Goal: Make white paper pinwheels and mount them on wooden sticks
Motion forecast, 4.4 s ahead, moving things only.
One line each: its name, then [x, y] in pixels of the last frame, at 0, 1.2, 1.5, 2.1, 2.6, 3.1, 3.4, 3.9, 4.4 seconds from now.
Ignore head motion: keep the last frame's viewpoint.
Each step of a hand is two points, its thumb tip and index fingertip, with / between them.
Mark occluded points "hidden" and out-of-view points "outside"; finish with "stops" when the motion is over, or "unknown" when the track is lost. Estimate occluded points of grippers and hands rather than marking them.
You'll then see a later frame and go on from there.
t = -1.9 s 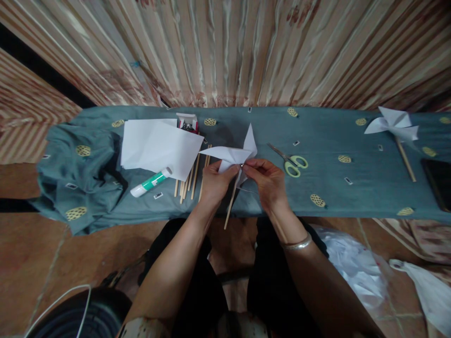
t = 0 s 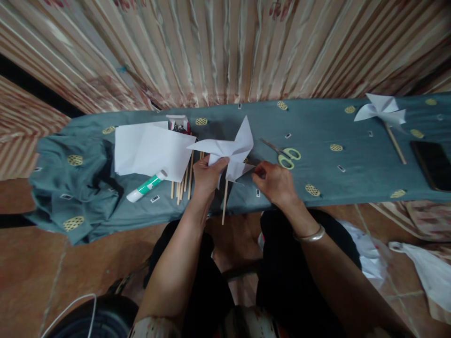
white paper pinwheel: [231, 154] [236, 157] [235, 157] [235, 157] [234, 157] [233, 158] [233, 158] [231, 157] [218, 153]
left hand: [230, 158]/[227, 156] [237, 161]/[234, 159] [235, 161]/[233, 159] [237, 162]/[233, 159] [235, 163]/[233, 160] [237, 164]/[232, 160] [236, 163]/[231, 160] [229, 157]/[224, 157] [216, 155]/[212, 158]
right hand: [255, 174]/[253, 173] [240, 166]/[240, 171] [238, 164]/[238, 170] [236, 163]/[237, 170] [236, 162]/[237, 169] [235, 164]/[236, 169] [235, 164]/[236, 169] [256, 155]/[253, 157] [261, 173]/[255, 171]

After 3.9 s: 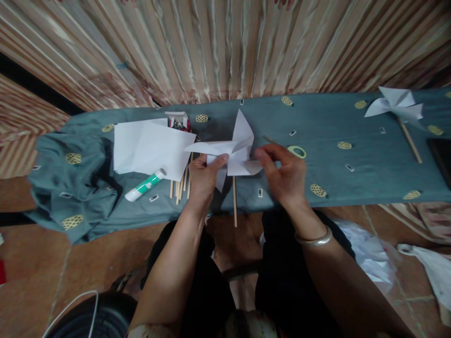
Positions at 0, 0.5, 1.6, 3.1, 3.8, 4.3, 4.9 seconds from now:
white paper pinwheel: [231, 155] [217, 151] [240, 160] [240, 163] [240, 165] [243, 166] [245, 167]
left hand: [228, 155]/[224, 156] [215, 153]/[211, 156] [238, 162]/[236, 161] [241, 168]/[239, 169] [239, 170]/[240, 166] [241, 170]/[239, 164] [246, 170]/[239, 165]
right hand: [257, 153]/[254, 155] [263, 172]/[256, 170] [244, 170]/[241, 170] [242, 172]/[244, 170] [240, 173]/[244, 172] [241, 170]/[244, 169] [257, 166]/[255, 156]

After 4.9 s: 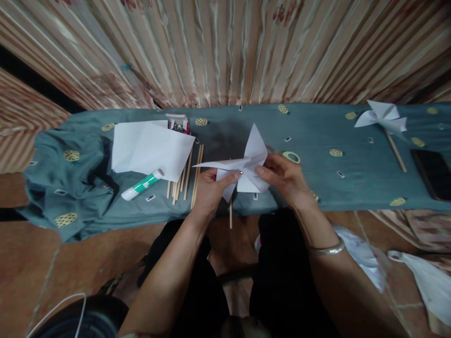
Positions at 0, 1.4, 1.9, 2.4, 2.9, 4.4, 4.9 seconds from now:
white paper pinwheel: [242, 170] [244, 176] [245, 175] [245, 175] [245, 174] [248, 175] [248, 177]
left hand: [243, 173]/[236, 168] [246, 177]/[241, 172] [247, 176]/[240, 173] [247, 176]/[241, 172] [247, 176]/[240, 174] [249, 176]/[244, 175] [249, 179]/[246, 177]
right hand: [253, 169]/[252, 159] [244, 176]/[246, 175] [244, 176]/[246, 177] [244, 176]/[246, 175] [244, 177]/[246, 175] [246, 178]/[246, 174] [247, 179]/[248, 177]

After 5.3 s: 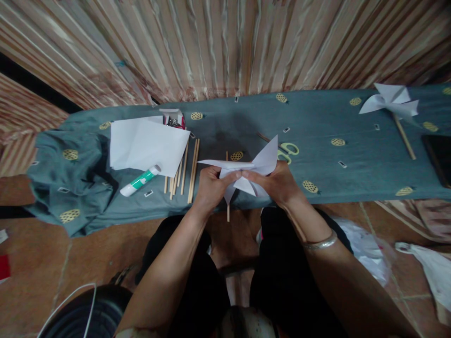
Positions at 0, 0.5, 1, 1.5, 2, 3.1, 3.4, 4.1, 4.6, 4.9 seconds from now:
white paper pinwheel: [242, 171] [241, 169] [240, 169] [240, 168] [237, 169] [263, 196] [260, 206] [254, 214] stops
wooden stick: [228, 207] [228, 207] [228, 207] [228, 207] [228, 207] [239, 170] [246, 178] [249, 190] stops
left hand: [244, 172]/[240, 174] [245, 169]/[241, 167] [244, 169]/[238, 168] [242, 169]/[235, 169] [241, 167]/[237, 168] [246, 171]/[239, 174] [248, 184]/[241, 183] [244, 199]/[244, 199] stops
right hand: [241, 173]/[243, 171] [240, 171]/[244, 171] [241, 171]/[243, 171] [239, 171]/[239, 167] [236, 172]/[237, 170] [266, 190]/[260, 189] [274, 199]/[265, 190] [268, 205]/[256, 195] [263, 205]/[252, 198] [268, 206]/[253, 198]

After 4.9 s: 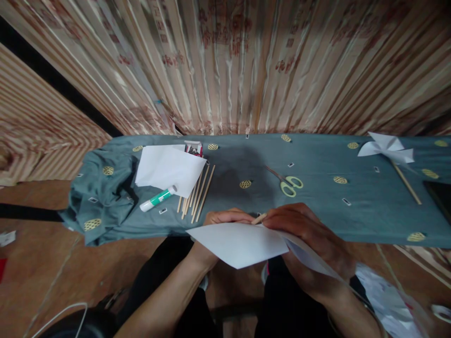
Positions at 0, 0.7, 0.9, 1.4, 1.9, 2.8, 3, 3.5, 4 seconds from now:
white paper pinwheel: [262, 242] [259, 213] [257, 209] [250, 204] [243, 205] [248, 206] [245, 208] [242, 210] [241, 212]
wooden stick: [259, 220] hidden hidden hidden hidden [238, 232] [236, 239] hidden hidden
left hand: [253, 225]/[254, 225] [250, 216]/[250, 221] [251, 216]/[252, 217] [248, 216]/[246, 220] [243, 219]/[237, 225] [228, 211]/[229, 200] [241, 213]/[238, 223] [241, 207]/[239, 233] [243, 209]/[242, 230]
right hand: [275, 234]/[263, 225] [263, 214]/[261, 212] [258, 210]/[257, 210] [251, 207]/[251, 202] [243, 207]/[243, 202] [251, 205]/[250, 204] [246, 209]/[243, 205] [244, 215]/[240, 215] [243, 216]/[239, 220]

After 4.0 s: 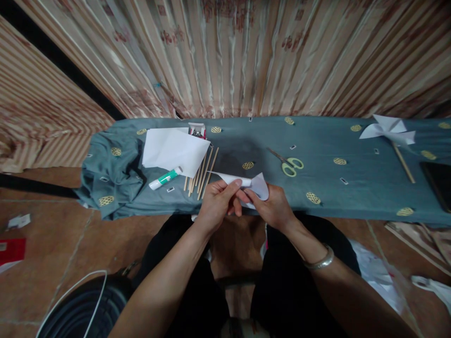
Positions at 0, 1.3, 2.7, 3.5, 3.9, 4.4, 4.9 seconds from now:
white paper pinwheel: [245, 184] [243, 186] [243, 185] [241, 162] stops
wooden stick: hidden [227, 222] [233, 211] [238, 214] stops
left hand: [247, 179]/[246, 199] [250, 193]/[245, 189] [248, 190]/[244, 183] [261, 186]/[259, 169] [259, 185]/[258, 180] [256, 186]/[255, 182] [252, 184]/[248, 189]
right hand: [246, 189]/[242, 194] [242, 189]/[243, 191] [243, 186]/[244, 187] [297, 168]/[260, 174] [292, 171]/[258, 183] [290, 174]/[255, 183] [272, 182]/[244, 189]

